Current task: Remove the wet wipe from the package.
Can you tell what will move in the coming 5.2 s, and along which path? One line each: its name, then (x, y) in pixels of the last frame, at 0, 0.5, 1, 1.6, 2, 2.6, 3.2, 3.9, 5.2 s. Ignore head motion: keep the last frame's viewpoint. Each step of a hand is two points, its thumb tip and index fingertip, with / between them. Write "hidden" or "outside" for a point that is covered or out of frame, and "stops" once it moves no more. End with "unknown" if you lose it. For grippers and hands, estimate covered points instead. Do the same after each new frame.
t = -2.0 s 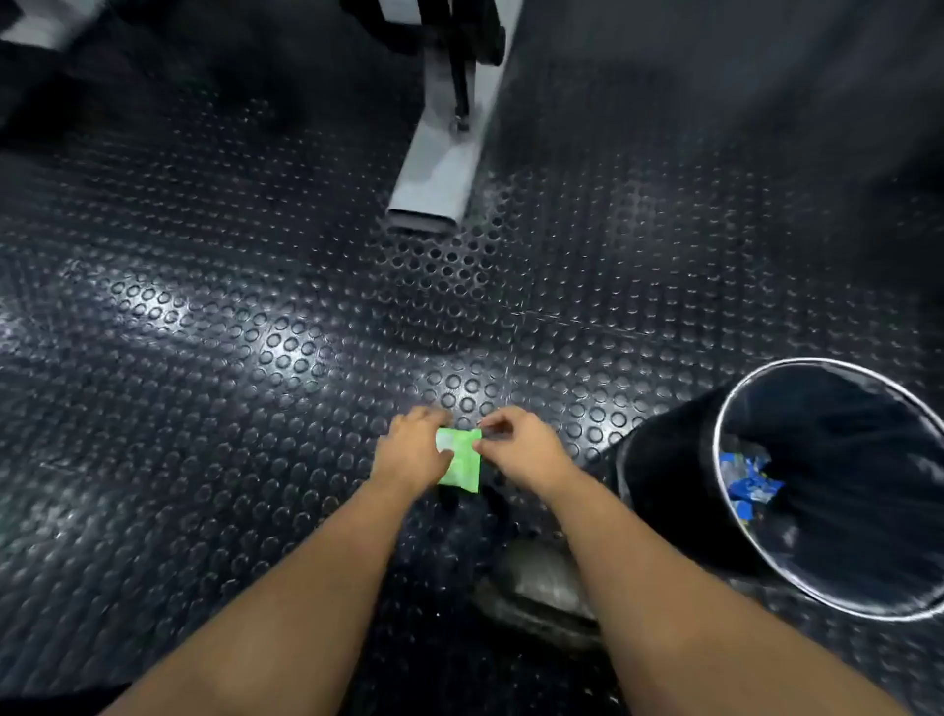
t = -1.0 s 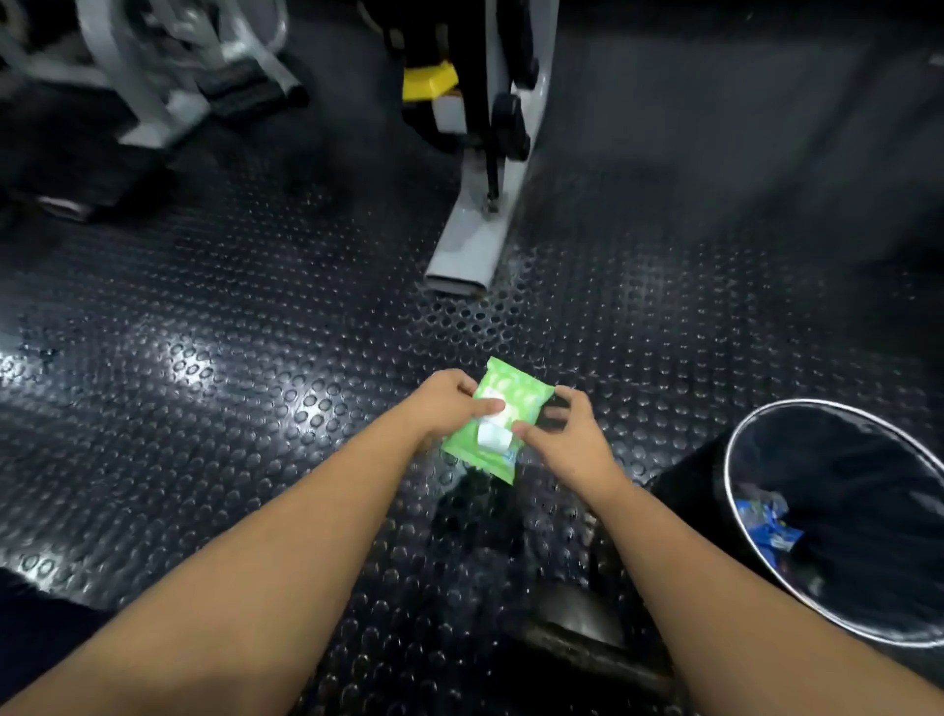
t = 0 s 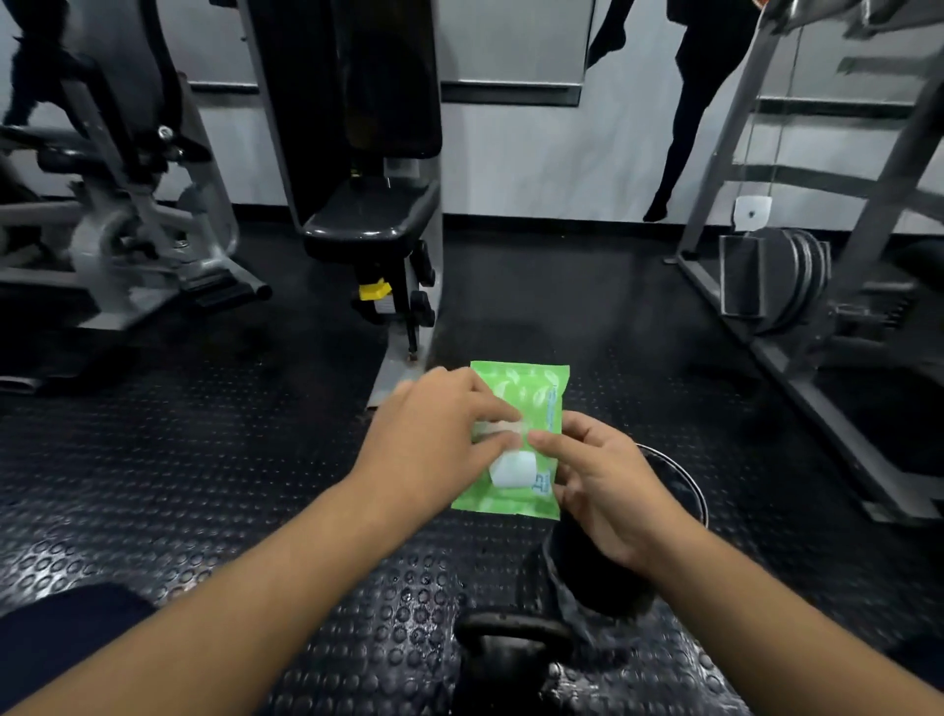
green wet wipe package: (516, 440) (517, 452) (510, 439) (514, 498) (492, 498) (489, 499) (477, 516) (493, 503) (501, 523)
white wet wipe: hidden hidden hidden hidden (486, 484) (492, 490) (484, 503) (515, 471) (533, 492)
left hand: (532, 428)/(526, 412) (513, 441)/(497, 438) (494, 455)/(490, 450) (522, 497)/(500, 468) (472, 472)/(477, 443) (490, 500)/(441, 426) (494, 505)/(469, 468) (499, 493)/(483, 458) (508, 493)/(500, 475)
right hand: (532, 437)/(523, 423) (534, 451)/(521, 435) (532, 437)/(520, 416) (531, 501)/(527, 481) (516, 495)/(546, 448) (490, 492)/(507, 500) (496, 501)/(498, 506) (547, 444)/(540, 454) (545, 449)/(550, 464)

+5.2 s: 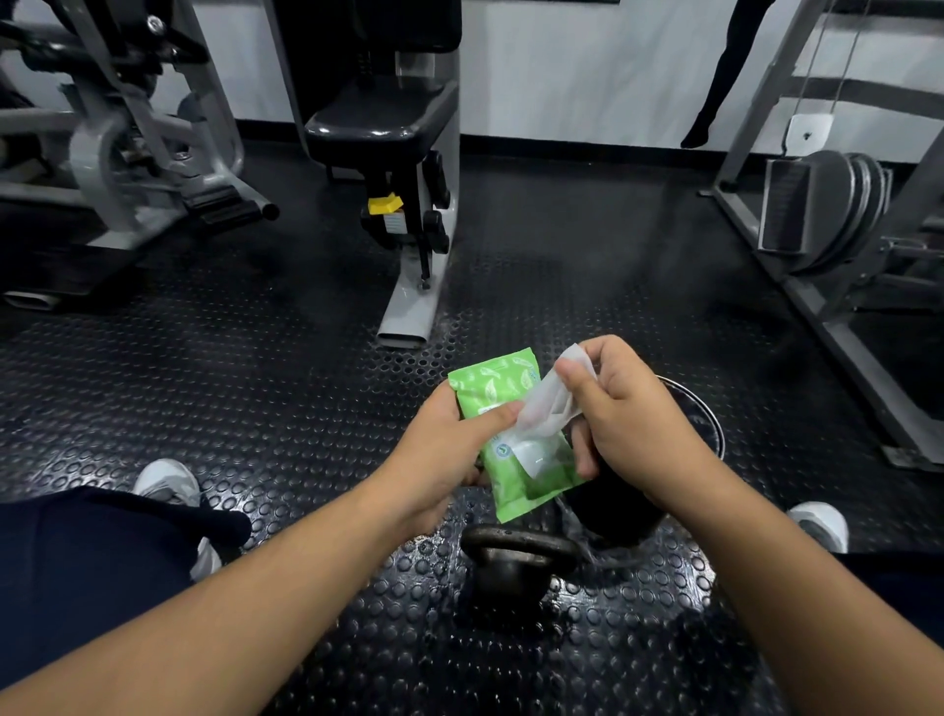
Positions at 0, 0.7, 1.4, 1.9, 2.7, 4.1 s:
green wet wipe package: (512, 434) (504, 433) (491, 425) (516, 454) (522, 473) (400, 470)
white wet wipe: (549, 402) (546, 409) (542, 411) (568, 379) (578, 388) (443, 429)
left hand: (521, 404)/(514, 387) (514, 405)/(492, 377) (494, 393)/(487, 376) (521, 422)/(514, 404) (532, 451)/(531, 425) (392, 489)/(380, 481)
right hand: (564, 356)/(569, 373) (530, 400)/(549, 407) (580, 395)/(579, 405) (604, 329)/(574, 346) (650, 292)/(614, 312) (465, 391)/(449, 393)

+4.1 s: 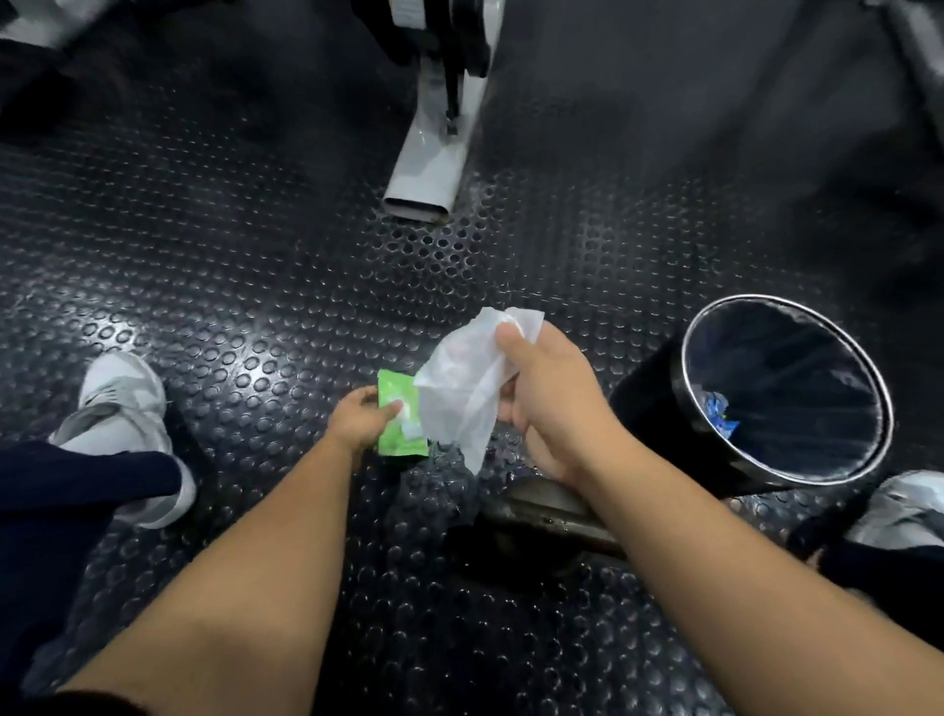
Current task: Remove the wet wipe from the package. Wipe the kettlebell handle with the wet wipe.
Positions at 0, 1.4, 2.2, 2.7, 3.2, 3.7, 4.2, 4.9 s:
green wet wipe package: (401, 413) (417, 469) stops
white wet wipe: (466, 381) (662, 553) (658, 562) (817, 485) (797, 421) (767, 415) (808, 459) (739, 443)
left hand: (395, 418)/(381, 403) (551, 531)/(566, 515) (559, 552)/(568, 528) (778, 457)/(742, 447) (749, 424)/(737, 369) (800, 471)/(811, 283) outside (747, 332)/(674, 305)
right hand: (507, 322)/(480, 322) (680, 527)/(654, 523) (658, 533)/(657, 541) (868, 458)/(805, 411) (884, 443)/(848, 404) (853, 441)/(789, 392) (836, 404)/(746, 393) (779, 430)/(772, 447)

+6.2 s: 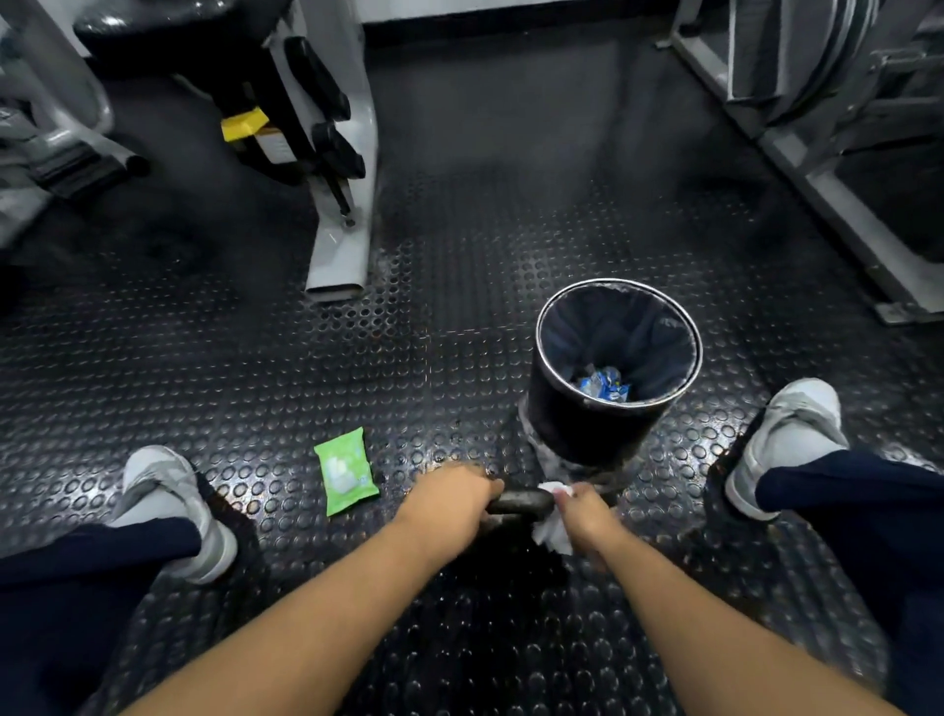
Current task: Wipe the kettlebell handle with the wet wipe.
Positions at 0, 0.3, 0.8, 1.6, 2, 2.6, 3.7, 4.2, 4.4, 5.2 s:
white wet wipe: (553, 521) (552, 519) (536, 530) (539, 521) (550, 514) (562, 516) (538, 524) (559, 516) (542, 524) (551, 511)
left hand: (480, 505)/(493, 482) (480, 504)/(494, 486) (479, 503)/(495, 482) (483, 503)/(500, 475) (484, 510)/(498, 486) (486, 504)/(503, 476) stops
right hand: (553, 492)/(552, 504) (531, 440)/(521, 492) (534, 454)/(509, 502) (533, 437)/(509, 489) (502, 453)/(520, 474) (506, 452)/(535, 476) (528, 450)/(504, 507) (504, 453)/(522, 488) (527, 457)/(516, 494) (525, 445)/(527, 498)

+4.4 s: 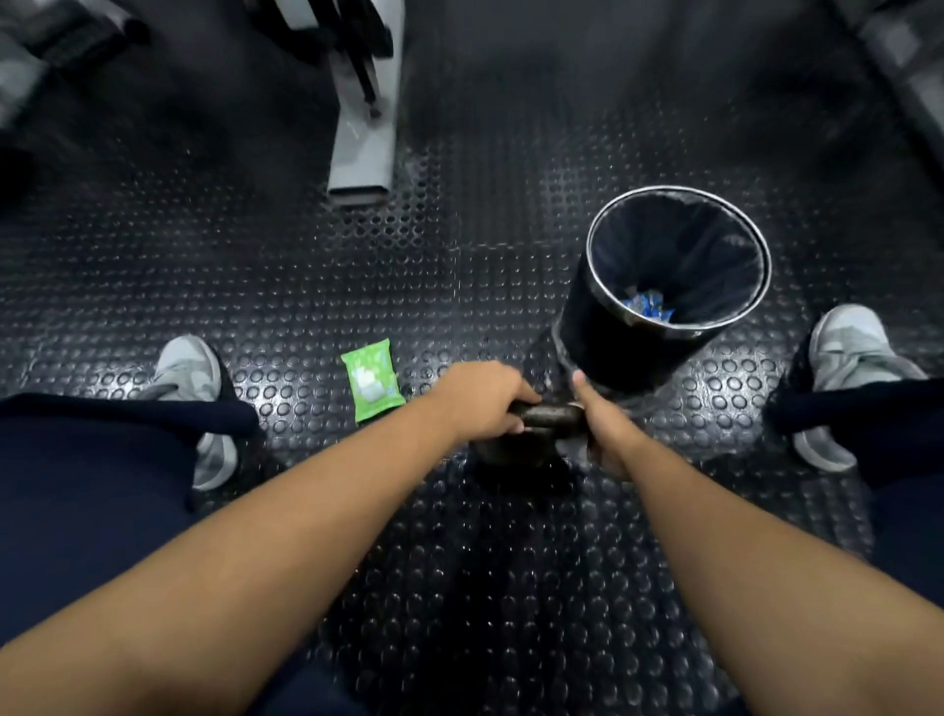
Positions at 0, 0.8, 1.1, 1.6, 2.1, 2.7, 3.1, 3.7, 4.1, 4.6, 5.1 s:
white wet wipe: (575, 441) (586, 429) (587, 430) (589, 431) (578, 439) (583, 429) (586, 422) (576, 442) (592, 434) (574, 438) (571, 447)
right hand: (566, 376)/(549, 411) (565, 363)/(562, 416) (530, 372)/(557, 399) (547, 364)/(565, 417) (581, 361)/(549, 415) (554, 364)/(541, 411) (542, 354)/(562, 403) (563, 367)/(547, 405) (524, 372)/(556, 386) (555, 365)/(553, 408) (556, 362)/(546, 400)

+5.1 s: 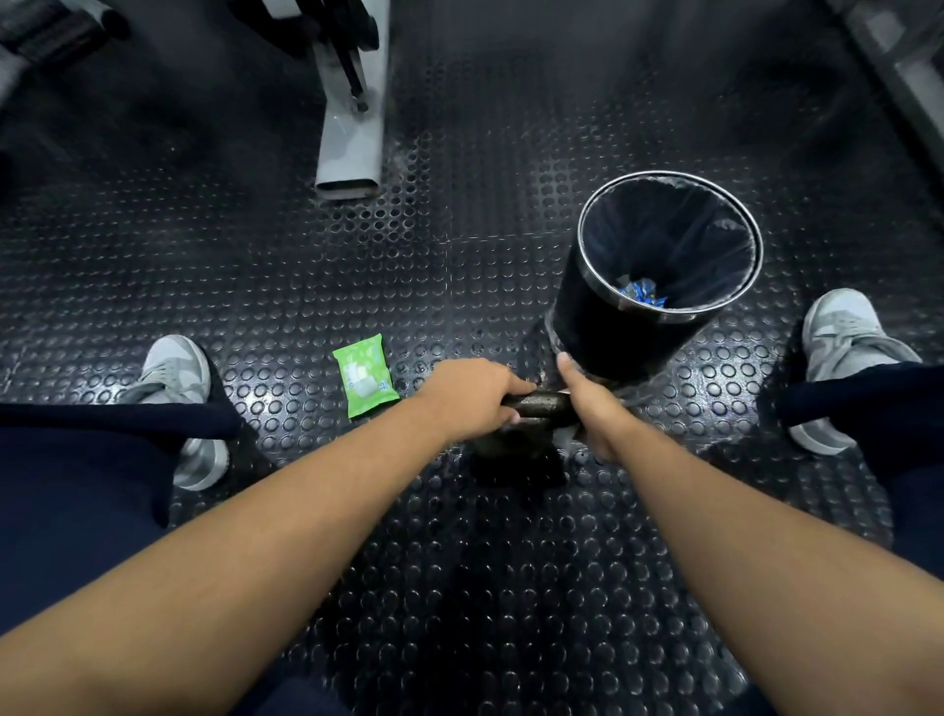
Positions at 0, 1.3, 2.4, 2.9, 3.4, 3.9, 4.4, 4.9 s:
white wet wipe: (566, 434) (579, 410) (572, 438) (572, 416) (577, 424) (572, 418) (568, 412) (581, 424)
right hand: (549, 349)/(541, 388) (537, 348)/(564, 390) (566, 361)/(555, 397) (510, 355)/(544, 381) (543, 353)/(549, 400) (520, 355)/(535, 406) (513, 360)/(549, 392) (525, 344)/(537, 392)

